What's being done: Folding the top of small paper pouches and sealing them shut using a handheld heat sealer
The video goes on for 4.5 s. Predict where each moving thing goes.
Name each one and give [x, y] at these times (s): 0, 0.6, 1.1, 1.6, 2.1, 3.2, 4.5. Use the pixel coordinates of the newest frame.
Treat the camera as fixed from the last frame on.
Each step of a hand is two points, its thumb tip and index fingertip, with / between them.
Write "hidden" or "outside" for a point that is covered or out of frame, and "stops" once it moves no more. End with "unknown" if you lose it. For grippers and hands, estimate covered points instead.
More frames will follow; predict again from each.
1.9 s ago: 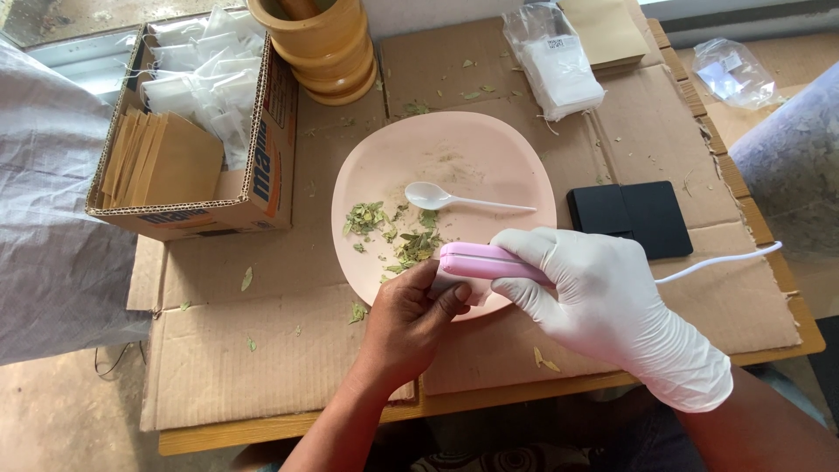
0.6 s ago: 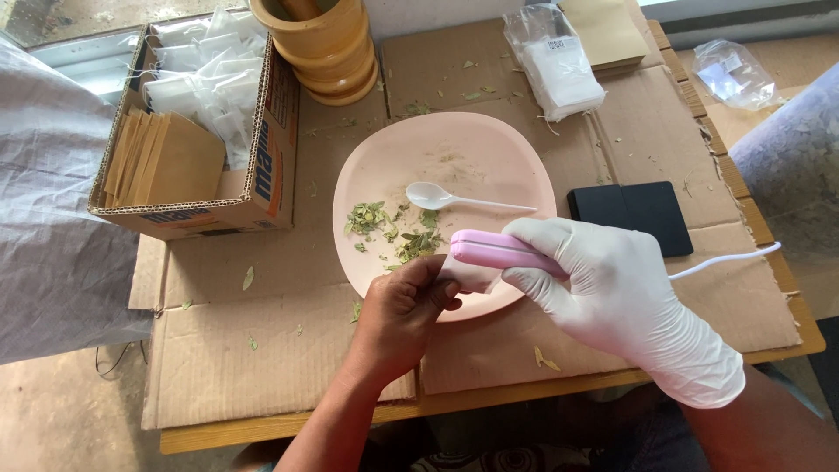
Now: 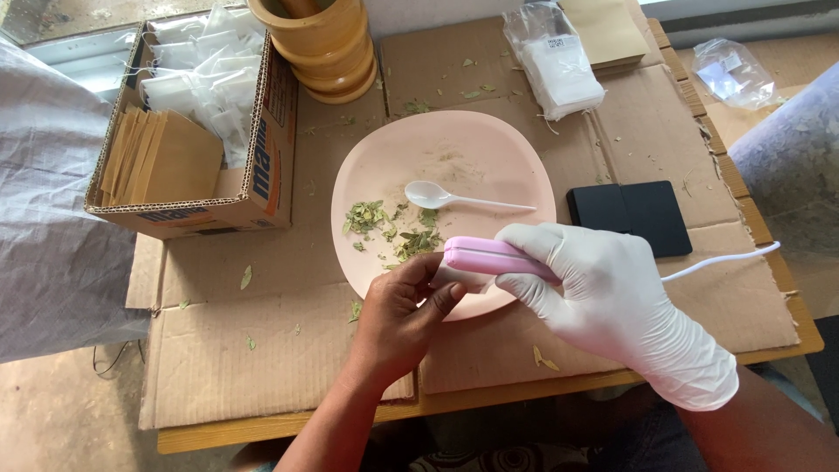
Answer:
pink handheld heat sealer: [534, 262] [531, 264] [627, 175] [698, 147] [688, 149] [673, 150] [673, 150]
white filled tea bag: [464, 278] [465, 283] [461, 267] [408, 297] [365, 309] stops
brown kraft paper pouch: [604, 28] [604, 28] [604, 28] [604, 28] [604, 28] [607, 10] outside
left hand: [463, 284]/[473, 273] [457, 279]/[463, 275] [445, 276]/[449, 278] [394, 303]/[407, 298] [357, 318]/[356, 327] [313, 287]/[311, 279] [311, 282]/[314, 276]
right hand: [498, 273]/[505, 257] [498, 277]/[503, 256] [564, 163]/[562, 121] [663, 142]/[697, 166] [636, 122]/[715, 165] [606, 45]/[635, 63] outside

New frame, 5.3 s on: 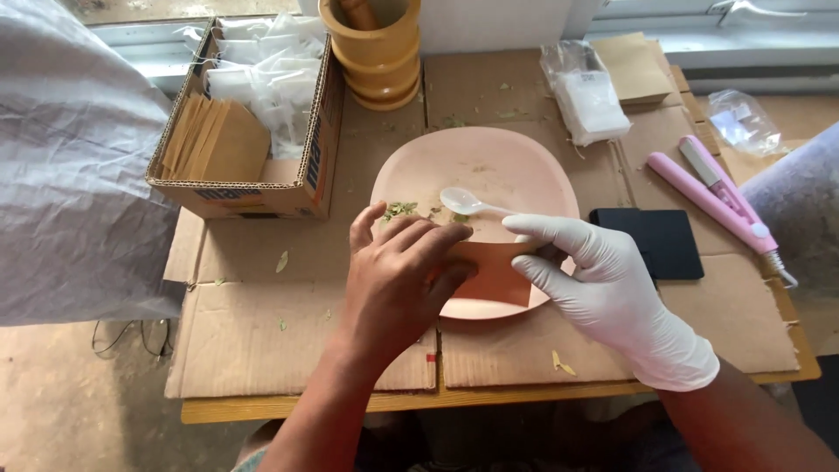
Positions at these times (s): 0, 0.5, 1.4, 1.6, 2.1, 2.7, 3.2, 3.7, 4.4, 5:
brown kraft paper pouch: [482, 271] [466, 256] [470, 265] [469, 267] [470, 271] [468, 272] [469, 273] [473, 274] [475, 280] [478, 268]
left hand: [469, 262]/[463, 239] [458, 251]/[449, 235] [476, 249]/[462, 238] [475, 250]/[461, 240] [475, 253]/[463, 240] [480, 261]/[467, 243] [481, 263]/[466, 245] [485, 264]/[471, 247] [484, 271]/[466, 265] [470, 252]/[465, 260]
right hand: [522, 262]/[510, 224] [504, 261]/[502, 242] [510, 277]/[499, 270] [503, 279]/[494, 272] [495, 287]/[487, 275] [499, 280]/[489, 266] [501, 279]/[492, 266] [504, 278]/[492, 265] [510, 271]/[498, 252] [517, 279]/[509, 252]

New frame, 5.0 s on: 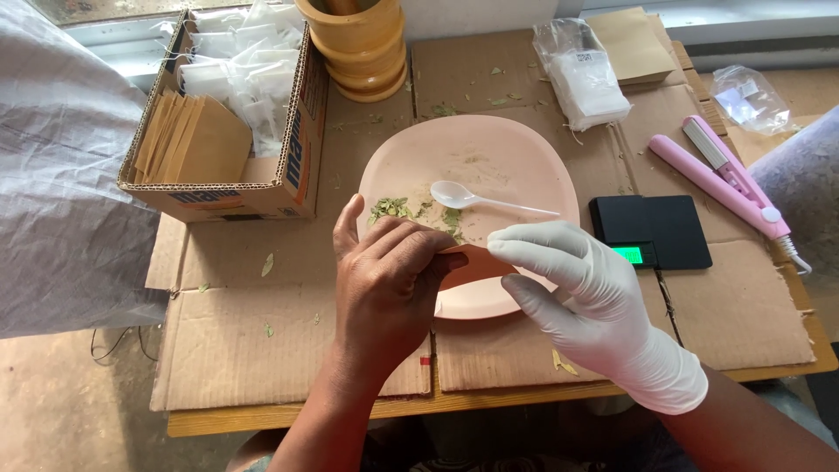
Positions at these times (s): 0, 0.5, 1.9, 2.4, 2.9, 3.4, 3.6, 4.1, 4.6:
brown kraft paper pouch: [463, 266] [460, 264] [467, 277] [466, 275] [469, 286] [469, 291] stops
left hand: [456, 248]/[451, 257] [454, 247]/[447, 252] [463, 259]/[455, 267] [467, 257]/[456, 268] [475, 262]/[459, 269] [478, 266]/[461, 284] stops
right hand: [509, 275]/[498, 246] [506, 277]/[495, 245] [509, 279]/[495, 254] [509, 270]/[497, 254] [506, 275]/[493, 263] stops

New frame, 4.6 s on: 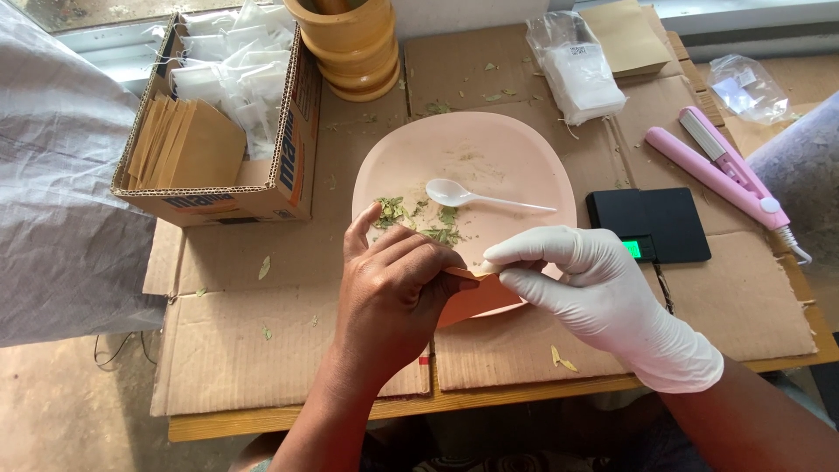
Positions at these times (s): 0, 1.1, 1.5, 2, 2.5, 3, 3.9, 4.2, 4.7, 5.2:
brown kraft paper pouch: [465, 296] [463, 320] [460, 300] [458, 245] [465, 233] [471, 231] [469, 266] [465, 272] [480, 288] [490, 279]
left hand: [469, 265]/[459, 284] [481, 296]/[468, 303] [485, 283]/[461, 256] [483, 258]/[475, 256] [503, 277]/[485, 250] [521, 307]/[490, 235] [510, 293]/[477, 209] [490, 327]/[469, 199] [440, 308]/[497, 243] [460, 275]/[498, 240]
right hand: [501, 276]/[488, 260] [507, 313]/[487, 296] [504, 306]/[487, 279] [508, 287]/[506, 256] [513, 285]/[506, 246] [517, 268]/[512, 231] [514, 268]/[511, 258] [515, 269]/[502, 259] [529, 280]/[528, 274] [525, 270]/[533, 285]

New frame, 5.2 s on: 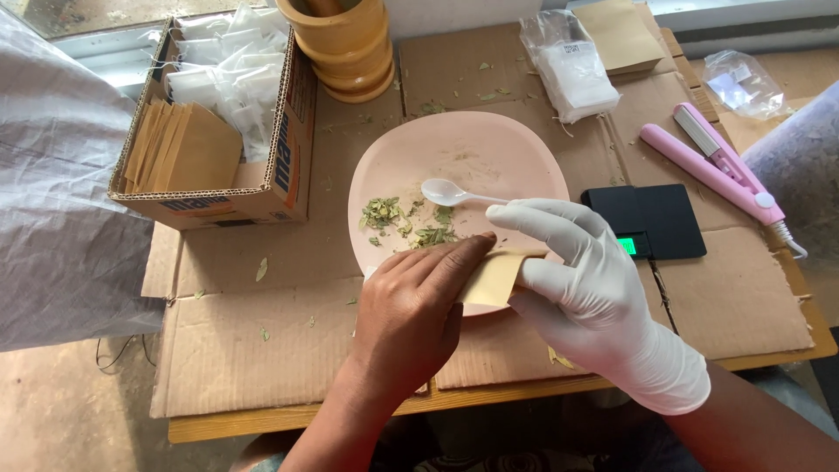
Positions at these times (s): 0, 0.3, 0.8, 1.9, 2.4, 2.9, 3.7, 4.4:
brown kraft paper pouch: [481, 278] [477, 273] [475, 276] [469, 276] [463, 312] [461, 319] [416, 302] [323, 280]
left hand: [452, 275]/[488, 239] [412, 269]/[450, 242] [392, 271]/[434, 239] [442, 306]/[448, 244] [449, 350]/[466, 242] [463, 365]/[474, 280] [424, 333]/[432, 254] [332, 287]/[341, 241]
right hand: [517, 269]/[524, 283] [523, 271]/[529, 285] [517, 288]/[527, 302] [507, 296]/[478, 272] [539, 309]/[468, 245] [484, 300]/[457, 248] [531, 316]/[508, 269] [378, 302]/[372, 256]

